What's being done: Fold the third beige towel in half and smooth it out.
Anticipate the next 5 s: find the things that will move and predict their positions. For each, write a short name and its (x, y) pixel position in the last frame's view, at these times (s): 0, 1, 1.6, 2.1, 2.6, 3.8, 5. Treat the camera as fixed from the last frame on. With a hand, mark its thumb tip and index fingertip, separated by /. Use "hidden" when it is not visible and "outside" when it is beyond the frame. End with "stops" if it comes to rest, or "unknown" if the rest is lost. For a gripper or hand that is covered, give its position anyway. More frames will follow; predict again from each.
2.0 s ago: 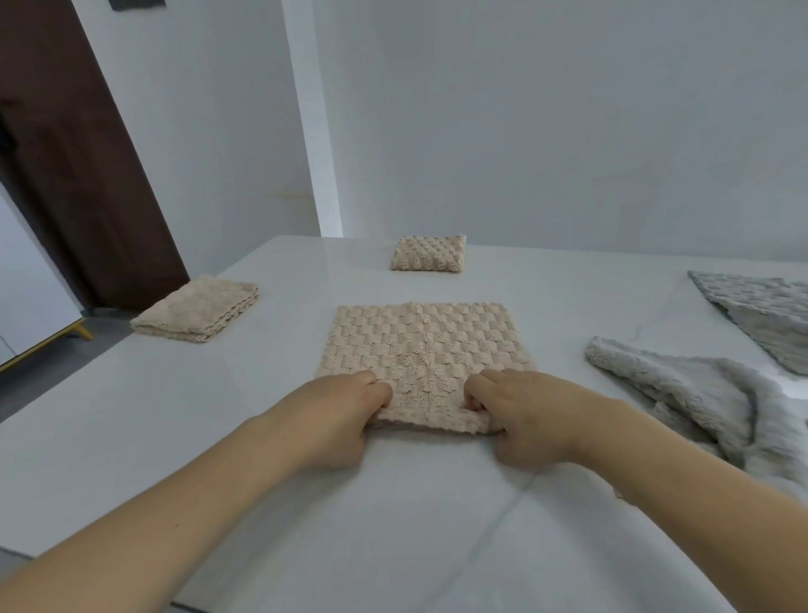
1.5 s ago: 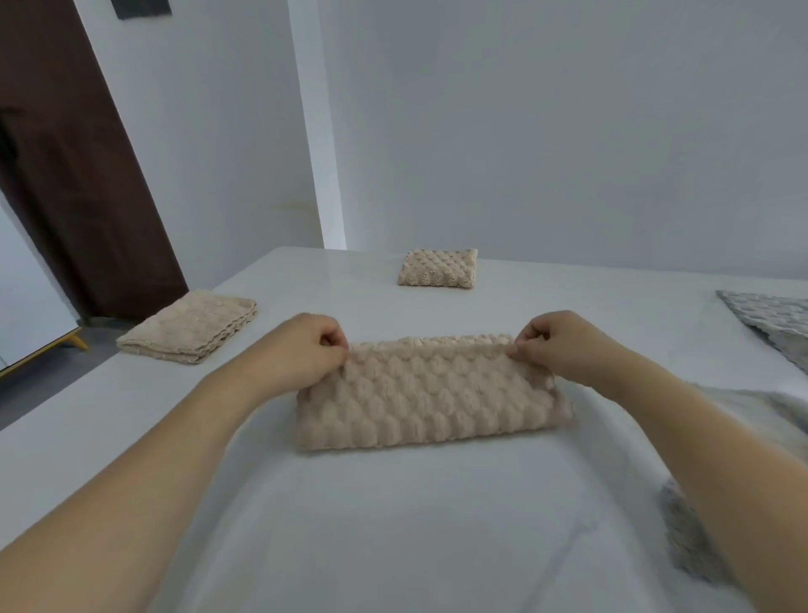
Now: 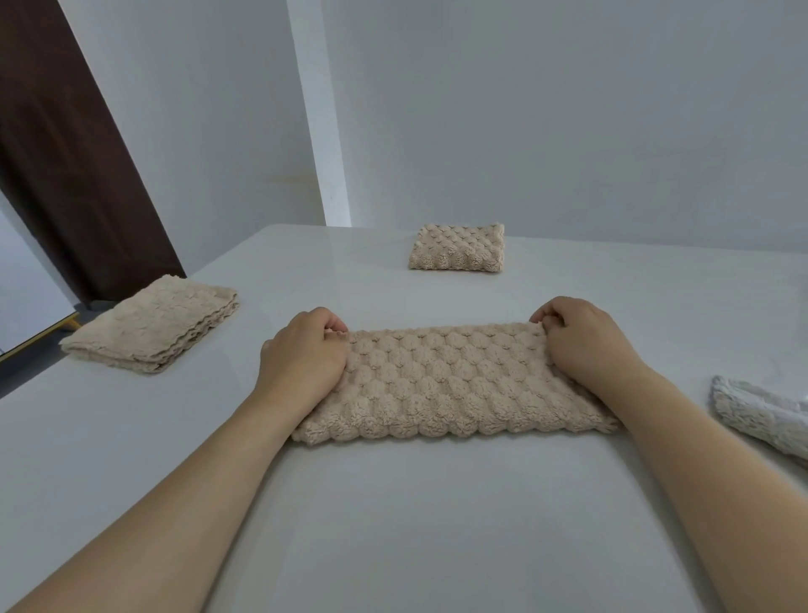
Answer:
beige textured towel: (452, 382) (453, 378) (458, 379) (450, 379) (450, 380) (470, 421) (481, 463)
left hand: (325, 334)/(347, 332) (437, 364)/(430, 327) (381, 369)/(372, 332) (410, 365)/(400, 327) (432, 367)/(422, 323) (365, 461)/(411, 430) (457, 453)/(457, 452)
right hand: (555, 317)/(533, 322) (464, 350)/(462, 323) (537, 341)/(548, 317) (489, 354)/(489, 320) (461, 358)/(463, 323) (498, 334)/(509, 326) (482, 346)/(485, 348)

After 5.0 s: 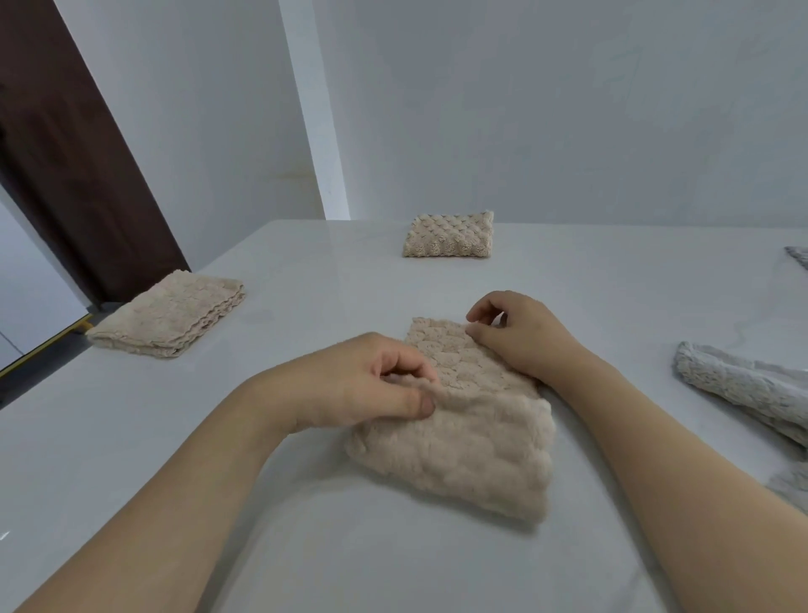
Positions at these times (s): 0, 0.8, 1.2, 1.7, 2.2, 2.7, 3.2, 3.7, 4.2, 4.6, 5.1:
beige textured towel: (465, 423) (463, 380) (459, 381) (461, 358) (457, 349) (425, 352) (426, 358) (422, 361) (421, 348) stops
left hand: (438, 410)/(439, 409) (439, 314)/(444, 319) (447, 316)/(425, 315) (415, 340)/(409, 354) (427, 331)/(422, 344) (372, 322)/(363, 321) (361, 331)/(360, 315) (361, 320)/(368, 330) (479, 380)/(448, 376) (434, 396)/(436, 366) (433, 372)/(438, 382)
right hand: (467, 323)/(471, 325) (496, 320)/(505, 327) (451, 310)/(487, 333) (459, 293)/(483, 322) (461, 287)/(485, 317) (443, 317)/(474, 328) (443, 314)/(490, 333) (434, 320)/(478, 334) (437, 318)/(477, 333) (438, 318)/(476, 337) (436, 318)/(483, 335)

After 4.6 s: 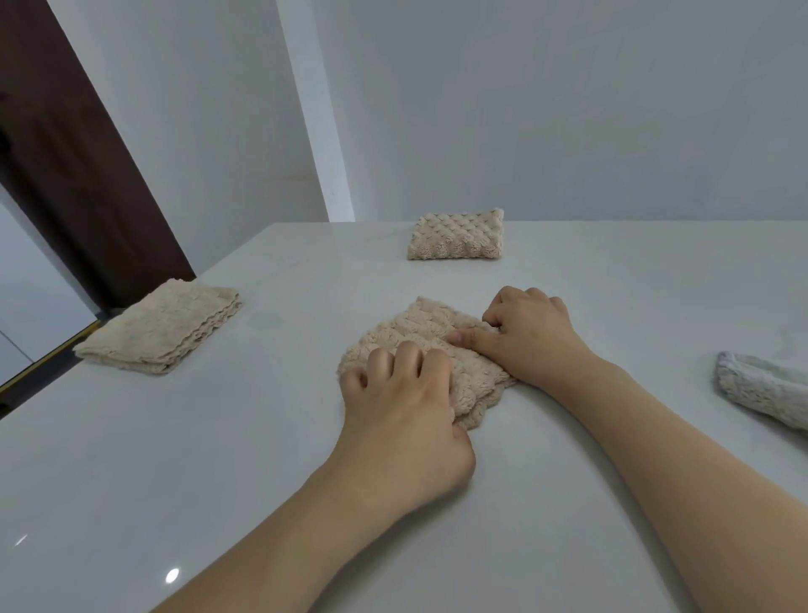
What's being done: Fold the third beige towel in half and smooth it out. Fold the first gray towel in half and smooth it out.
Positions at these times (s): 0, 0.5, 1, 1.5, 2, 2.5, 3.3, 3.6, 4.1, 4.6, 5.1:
beige textured towel: (429, 358) (426, 364) (432, 378) (421, 386) (420, 384) (420, 403) outside outside outside stops
gray textured towel: (768, 388) (768, 388) (768, 388) (768, 388) (768, 388) (768, 388) (768, 388) (768, 388) (768, 388) outside outside
left hand: (443, 419)/(446, 384) (442, 392)/(448, 401) (422, 420)/(428, 412) (420, 377)/(390, 331) (432, 395)/(397, 337) (369, 364)/(367, 370) outside outside (409, 428)/(419, 420) (702, 377)/(686, 384) (683, 310)/(699, 313)
right hand: (447, 328)/(489, 348) (445, 328)/(496, 345) (455, 349)/(494, 361) (449, 335)/(435, 311) (448, 329)/(449, 305) (481, 328)/(507, 367) (357, 512)/(420, 556) (344, 545)/(415, 588) (591, 380)/(571, 364) outside (775, 342)/outside

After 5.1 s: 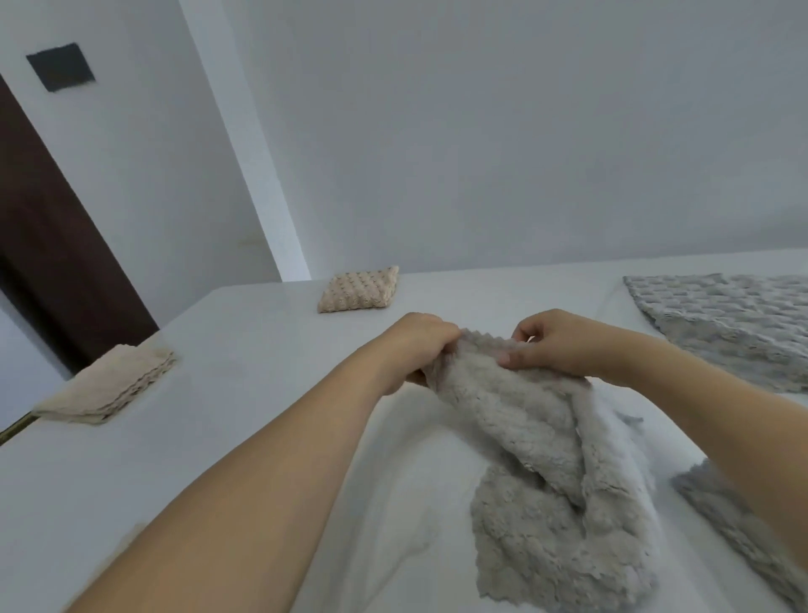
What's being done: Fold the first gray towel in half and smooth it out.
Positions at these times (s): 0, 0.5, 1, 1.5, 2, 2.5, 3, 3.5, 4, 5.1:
gray textured towel: (562, 461) (304, 356) (327, 251) (430, 412) (450, 431) (453, 418) (449, 403) (448, 405) (441, 403) (434, 382)
left hand: (448, 344)/(448, 346) (246, 254)/(226, 263) (223, 190)/(218, 198) (341, 470)/(336, 462) (404, 325)/(412, 310) (421, 338)/(412, 317) (440, 364)/(431, 336) (385, 365)/(374, 337) (361, 424)/(365, 391) (373, 331)/(366, 349)
right hand: (492, 361)/(521, 364) (400, 277)/(400, 285) (417, 150)/(397, 149) (516, 413)/(523, 416) (442, 341)/(446, 326) (455, 334)/(459, 312) (448, 360)/(457, 333) (497, 361)/(510, 326) (520, 416)/(520, 375) (475, 308)/(497, 331)

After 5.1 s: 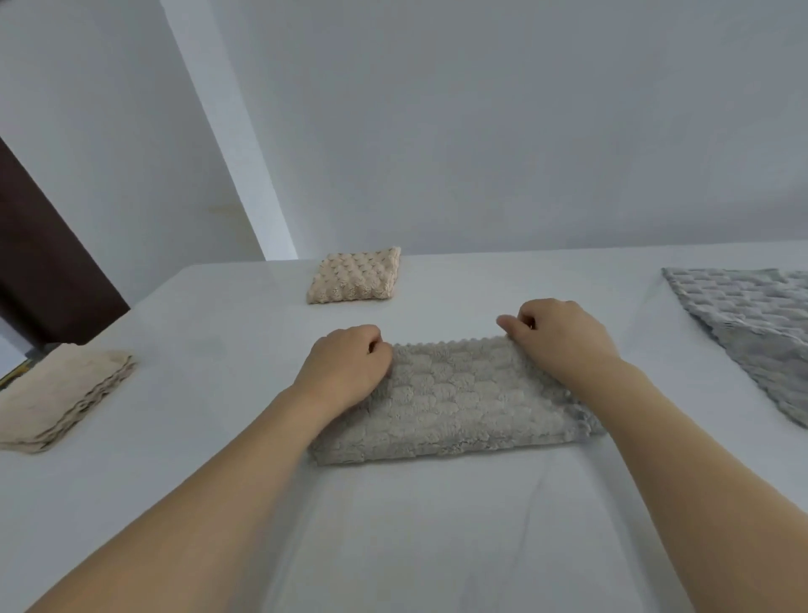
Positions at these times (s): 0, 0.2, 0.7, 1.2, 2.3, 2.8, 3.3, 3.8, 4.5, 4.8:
gray textured towel: (452, 398) (447, 401) (448, 395) (444, 397) (445, 379) (445, 380) (440, 382) (438, 382) (461, 400) (464, 398)
left hand: (380, 338)/(371, 360) (381, 346)/(376, 365) (377, 343)/(372, 360) (373, 342)/(370, 349) (365, 331)/(350, 328) (411, 372)/(399, 335) (401, 367)/(388, 333) (383, 369)/(383, 337) (385, 441)/(414, 401) (388, 431)/(430, 408)
right hand: (504, 312)/(529, 340) (500, 312)/(527, 341) (493, 294)/(525, 331) (487, 305)/(517, 338) (518, 306)/(500, 289) (479, 328)/(485, 304) (470, 333)/(478, 306) (470, 329)/(476, 304) (459, 333)/(472, 315) (459, 330)/(469, 307)

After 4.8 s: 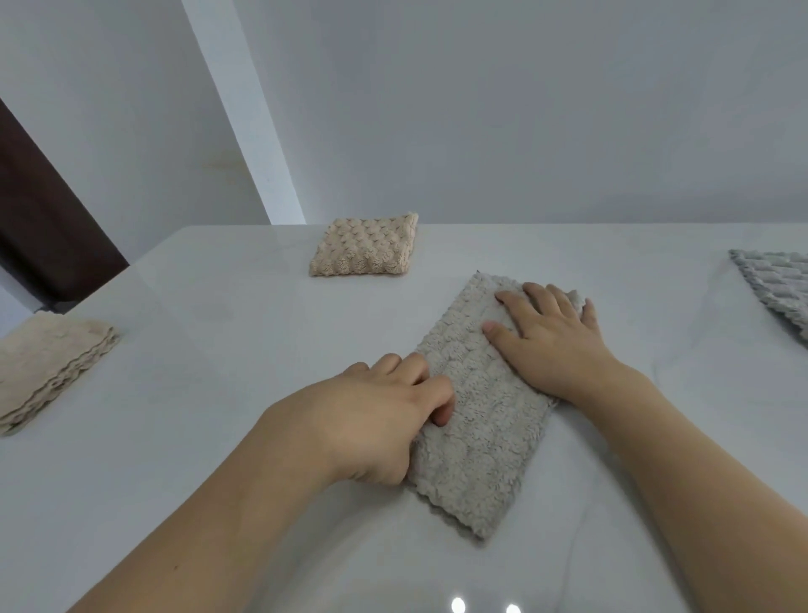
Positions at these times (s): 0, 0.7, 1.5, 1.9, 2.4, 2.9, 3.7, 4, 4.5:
gray textured towel: (490, 398) (480, 416) (467, 440) (459, 397) (458, 391) (458, 378) (461, 382) (463, 376) (483, 360)
left hand: (399, 437)/(450, 411) (424, 474)/(449, 433) (416, 496)/(438, 461) (449, 363)/(444, 349) (418, 335)/(432, 341) (398, 322)/(396, 315) (418, 326)/(399, 322) (425, 351)/(406, 347) (446, 354)/(445, 360)
right hand: (486, 317)/(498, 288) (485, 322)/(492, 304) (475, 341)/(466, 334) (504, 275)/(482, 339) (478, 340)/(518, 346) (499, 316)/(497, 316) (459, 322)/(491, 334) (467, 308)/(488, 312) (489, 307)/(514, 309)

